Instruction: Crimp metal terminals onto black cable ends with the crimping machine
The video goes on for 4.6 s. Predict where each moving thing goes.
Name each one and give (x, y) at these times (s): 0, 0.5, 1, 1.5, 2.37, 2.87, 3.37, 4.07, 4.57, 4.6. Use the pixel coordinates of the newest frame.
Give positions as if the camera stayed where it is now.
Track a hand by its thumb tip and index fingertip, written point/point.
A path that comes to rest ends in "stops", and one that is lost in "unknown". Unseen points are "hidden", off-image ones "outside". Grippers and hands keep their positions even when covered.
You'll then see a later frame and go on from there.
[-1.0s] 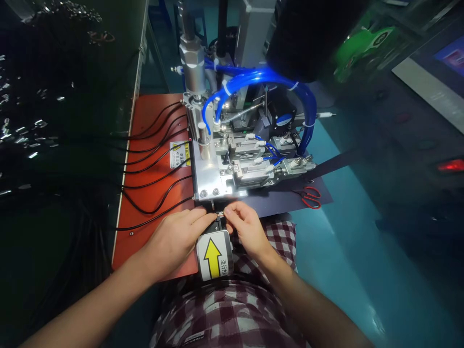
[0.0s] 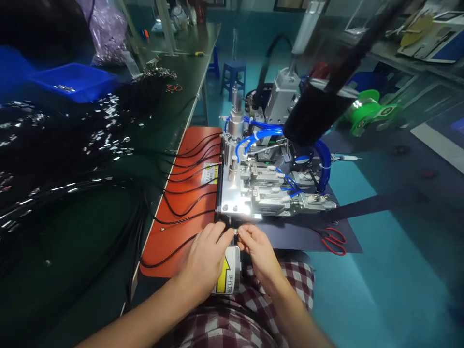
black cable with stripped end: (168, 258) (154, 264) (157, 249) (158, 247) (177, 221) stops
black cable with stripped end: hidden hidden hidden hidden hidden outside (114, 322) (156, 262) (160, 250) (161, 250)
left hand: (222, 243)/(234, 233) (202, 254)/(205, 230) (195, 254)/(202, 228) (194, 253)/(201, 227) (140, 327)/(139, 329) (133, 330)/(130, 324) (116, 282)/(126, 281) (226, 274)/(243, 254) (237, 248)/(243, 233) (237, 247)/(243, 232)
right hand: (238, 225)/(238, 233) (237, 227)/(238, 234) (238, 225)/(239, 234) (257, 237)/(254, 245) unknown

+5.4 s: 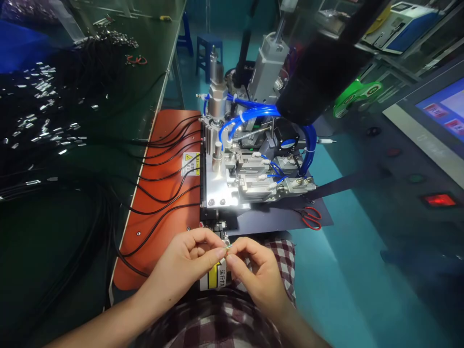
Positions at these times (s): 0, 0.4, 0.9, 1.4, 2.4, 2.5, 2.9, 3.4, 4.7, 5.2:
black cable with stripped end: (132, 267) (133, 267) (134, 268) (134, 268) (133, 271) (132, 272) (132, 275) (133, 277) (141, 255) (142, 255)
left hand: (231, 248)/(225, 253) (230, 255)/(226, 260) (231, 263)/(227, 266) (229, 261)/(226, 266) (234, 268)/(227, 271) (235, 267)/(227, 273) (229, 256)/(225, 264) (227, 251)/(225, 258) (211, 232)/(223, 225) (210, 232)/(223, 224)
right hand: (228, 252)/(229, 260) (232, 251)/(233, 253) (233, 250)/(233, 259) (233, 252)/(232, 256) (233, 257)/(236, 265) (232, 258)/(236, 265) (233, 246)/(232, 253) (229, 250)/(229, 259) (230, 222)/(233, 229) (230, 221)/(232, 229)

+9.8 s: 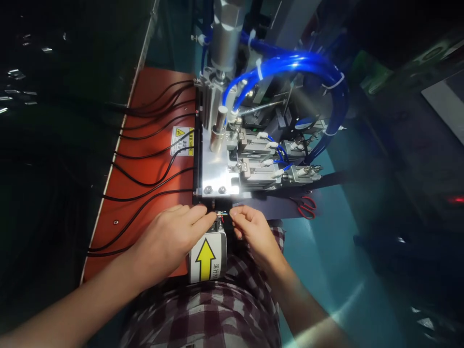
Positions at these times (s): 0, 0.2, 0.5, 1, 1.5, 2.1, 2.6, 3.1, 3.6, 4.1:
black cable with stripped end: (111, 253) (111, 252) (111, 251) (111, 252) (111, 251) (110, 251) (111, 252) (121, 251) (124, 250) (114, 248)
left hand: (201, 222)/(216, 216) (201, 222)/(215, 217) (202, 223)/(216, 215) (205, 222)/(216, 216) (206, 222)/(216, 216) (206, 222)/(216, 219) (203, 222)/(214, 217) (195, 241)/(210, 217) (202, 234)/(214, 216) (184, 256)/(179, 222)
right hand: (227, 211)/(230, 221) (223, 220)/(224, 226) (228, 219)/(225, 224) (229, 216)/(227, 222) (226, 213)/(228, 222) (225, 206)/(226, 216) (224, 206)/(226, 216) (224, 209)/(223, 217) stops

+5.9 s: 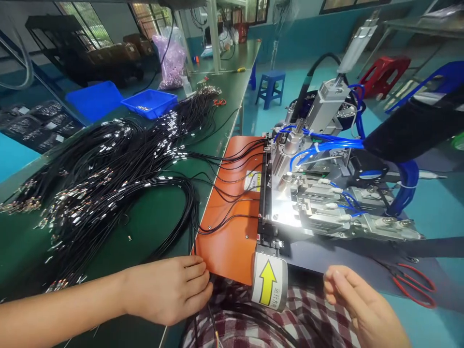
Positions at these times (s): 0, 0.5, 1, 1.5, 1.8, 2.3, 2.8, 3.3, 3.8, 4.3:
black cable with stripped end: (211, 315) (218, 229) (229, 228) (227, 230) (225, 230) (224, 228) (225, 230) (223, 227) stops
left hand: (200, 296)/(211, 289) (261, 263)/(275, 267) (290, 247)/(295, 243) (287, 252)/(294, 245) (288, 254)/(292, 253) (288, 250)/(282, 254) (281, 252)/(283, 253) (280, 243)/(278, 250) (283, 248)/(275, 255) (282, 249)/(275, 256)
right hand: (330, 271)/(325, 282) (291, 266)/(287, 259) (305, 249)/(297, 253) (291, 250)/(289, 259) (286, 255)/(287, 265) (289, 251)/(290, 261) (288, 260)/(290, 276) (279, 251)/(277, 257) (283, 261)/(280, 266) (284, 255)/(283, 260)

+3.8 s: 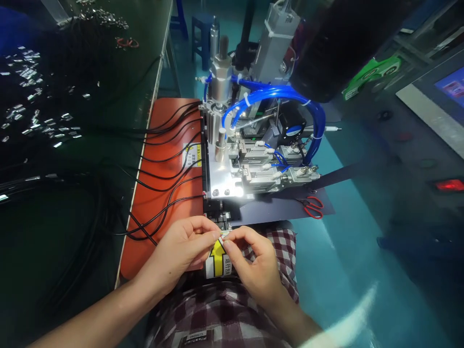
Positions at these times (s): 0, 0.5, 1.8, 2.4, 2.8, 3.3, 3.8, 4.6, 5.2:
left hand: (224, 230)/(218, 238) (224, 230)/(219, 238) (224, 235)/(221, 236) (226, 238)/(219, 244) (226, 239)/(219, 245) (225, 240)/(219, 245) (227, 244)/(220, 248) (226, 242)/(221, 246) (226, 240)/(220, 245)
right hand: (226, 241)/(224, 247) (227, 235)/(227, 240) (226, 237)/(227, 242) (233, 234)/(232, 239) (229, 237)/(229, 240) stops

